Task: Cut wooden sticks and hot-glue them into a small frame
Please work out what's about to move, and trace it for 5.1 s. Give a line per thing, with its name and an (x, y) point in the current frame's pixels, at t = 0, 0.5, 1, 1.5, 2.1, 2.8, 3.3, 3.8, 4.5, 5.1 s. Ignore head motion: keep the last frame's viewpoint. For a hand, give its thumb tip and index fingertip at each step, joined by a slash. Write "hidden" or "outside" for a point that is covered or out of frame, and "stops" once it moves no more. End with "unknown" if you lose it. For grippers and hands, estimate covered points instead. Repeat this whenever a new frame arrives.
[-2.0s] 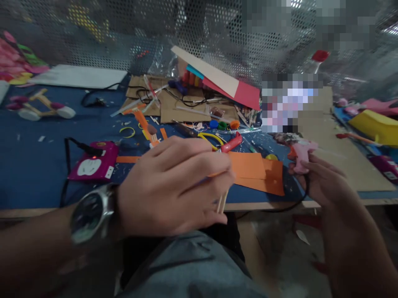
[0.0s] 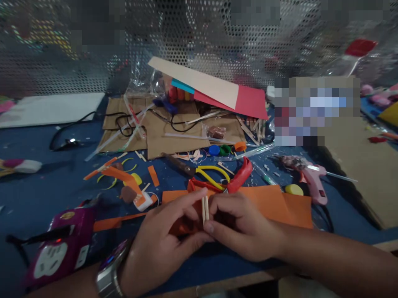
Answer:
short wooden stick: (203, 211) (206, 214) (205, 211) (207, 213) (209, 218) (205, 214) (204, 210) (195, 199) (194, 204) (195, 203)
short wooden stick: (207, 209) (211, 211) (214, 206) (213, 210) (217, 207) (233, 185) (234, 183) (230, 185) (221, 203) (227, 194)
left hand: (213, 231)/(209, 193) (211, 231)/(212, 197) (212, 230)/(207, 194) (213, 228)/(211, 199) (210, 231)/(216, 201) (208, 229)/(211, 195) (208, 225)/(208, 187) (203, 213)/(201, 185) (197, 216)/(204, 187) (195, 215)/(202, 189)
right hand: (202, 231)/(215, 234) (208, 236)/(217, 239) (208, 225)/(223, 227) (205, 237)/(214, 228) (208, 227)/(217, 229) (219, 199)/(225, 199) (221, 194)/(226, 197) (219, 194)/(219, 202) (212, 212)/(204, 223) (218, 199)/(207, 204)

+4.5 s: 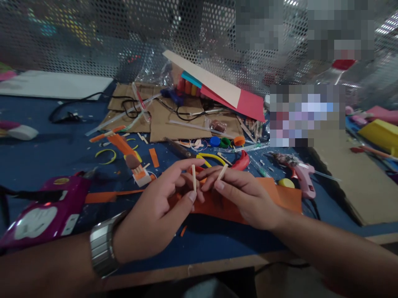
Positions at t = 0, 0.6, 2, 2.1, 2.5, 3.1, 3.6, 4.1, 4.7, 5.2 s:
short wooden stick: (194, 179) (194, 178) (194, 199) (194, 199) (198, 188) (203, 195) (201, 195) (201, 192) stops
short wooden stick: (221, 175) (227, 169) (217, 171) (216, 177) (215, 187) (211, 194) (206, 196) (206, 192) (208, 190) (206, 189)
left hand: (196, 189)/(205, 164) (194, 188)/(202, 166) (199, 183)/(199, 186) (200, 183)/(199, 186) (203, 185)/(202, 175) (212, 197)/(206, 200) (216, 194)/(206, 198) (219, 193)/(206, 195) (215, 187)/(206, 194) (209, 185)/(210, 191)
right hand: (212, 182)/(203, 194) (218, 174)/(207, 177) (211, 181)/(209, 155) (210, 182)/(207, 162) (210, 185)/(205, 174) (205, 200)/(207, 181) (203, 202)/(200, 179) (198, 217)/(195, 176) (201, 213)/(197, 171) (201, 210)/(196, 170)

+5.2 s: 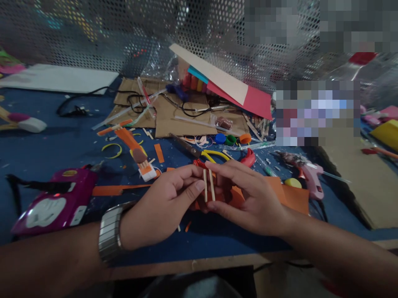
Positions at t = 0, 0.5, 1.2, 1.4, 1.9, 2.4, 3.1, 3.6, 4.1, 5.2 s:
short wooden stick: (205, 185) (207, 188) (206, 191) (206, 191) (206, 191) (209, 192) (217, 195) (209, 197) (209, 205) (213, 203)
short wooden stick: (212, 185) (210, 189) (209, 192) (209, 192) (209, 192) (213, 193) (221, 195) (212, 197) (213, 205) (217, 204)
left hand: (216, 181)/(216, 187) (219, 191)/(216, 193) (227, 203)/(214, 206) (228, 201)/(213, 205) (229, 200)/(211, 207) (226, 198)/(215, 196) (227, 213)/(208, 154) (229, 196)/(213, 164) (226, 201)/(213, 168) (231, 231)/(224, 191)
right hand: (206, 205)/(203, 165) (204, 208)/(200, 169) (205, 216)/(199, 174) (205, 216)/(197, 174) (204, 216)/(198, 173) (205, 218)/(200, 176) (211, 235)/(206, 173) (206, 233)/(200, 178) (221, 216)/(204, 194) (222, 186)/(209, 190)

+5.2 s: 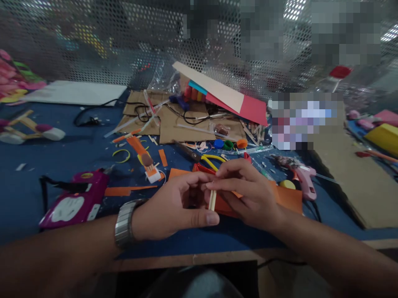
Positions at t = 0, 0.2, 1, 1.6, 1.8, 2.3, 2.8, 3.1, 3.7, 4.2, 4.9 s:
pink hot glue gun: (303, 177) (303, 177) (303, 177) (303, 177) (303, 177) (303, 177) (302, 174) (322, 172) (250, 159) (242, 176) (242, 166)
short wooden stick: (211, 200) (210, 204) (207, 204) (206, 202) (205, 200) (199, 187) (202, 185) (199, 177) (197, 173) (208, 196) (215, 227)
short wooden stick: (214, 200) (214, 204) (210, 205) (212, 203) (212, 202) (206, 188) (209, 186) (205, 179) (201, 172) (212, 196) (219, 226)
left hand: (226, 222)/(221, 190) (226, 224)/(222, 191) (227, 231)/(223, 190) (223, 236)/(222, 192) (222, 233)/(220, 190) (216, 210)/(209, 173) (216, 206)/(209, 167) (213, 195)/(206, 160) (214, 189)/(202, 158) (225, 215)/(211, 181) (224, 250)/(227, 213)
right hand: (219, 185)/(207, 189) (216, 198)/(205, 199) (214, 201)/(203, 203) (217, 205)/(204, 205) (221, 202)/(204, 204) (243, 180)/(233, 179) (292, 179)/(295, 175) (311, 170)/(306, 175) (242, 167)/(236, 172) (235, 188)/(235, 201) (230, 169)/(234, 186)

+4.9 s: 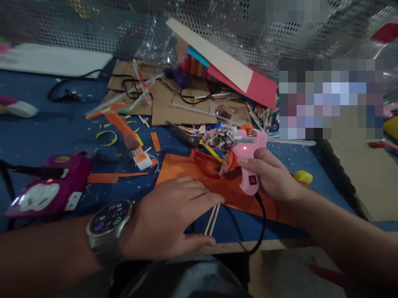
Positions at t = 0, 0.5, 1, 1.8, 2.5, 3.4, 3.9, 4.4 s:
pink hot glue gun: (248, 154) (256, 166) (249, 155) (254, 154) (253, 175) (248, 178) (238, 179) (229, 179)
short wooden stick: (210, 219) (207, 216) (202, 191) (194, 154) (187, 198) (187, 200) (183, 218) (182, 215)
short wooden stick: (215, 219) (211, 217) (206, 191) stops
left hand: (220, 244)/(224, 204) (213, 236)/(220, 204) (211, 207)/(208, 180) (210, 171)/(205, 137) (193, 221)/(187, 185) (187, 207)/(191, 170) (181, 227)/(179, 187) (180, 225)/(178, 181)
right hand: (231, 157)/(234, 176) (253, 180)/(257, 199) (237, 156)/(235, 173) (245, 156)/(235, 160) (233, 183)/(236, 187) (225, 174)/(233, 185) unknown

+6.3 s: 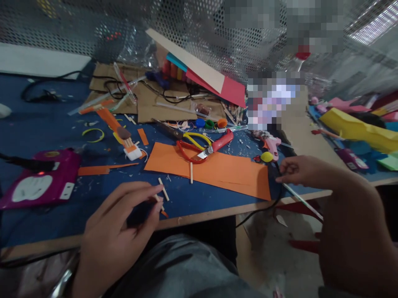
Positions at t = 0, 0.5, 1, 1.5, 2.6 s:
short wooden stick: (158, 200) (158, 201) (154, 205) (148, 204) (174, 156)
red utility knife: (218, 144) (218, 144) (218, 144) (218, 144) (206, 131)
green straw in clear wrapper: (301, 200) (303, 218) hidden hidden hidden
left hand: (155, 199)/(161, 189) (155, 200)/(160, 190) (150, 201)/(159, 188) (145, 204)/(154, 190) (184, 150)/(187, 146)
right hand: (274, 179)/(284, 177) (288, 198)/(293, 198) unknown

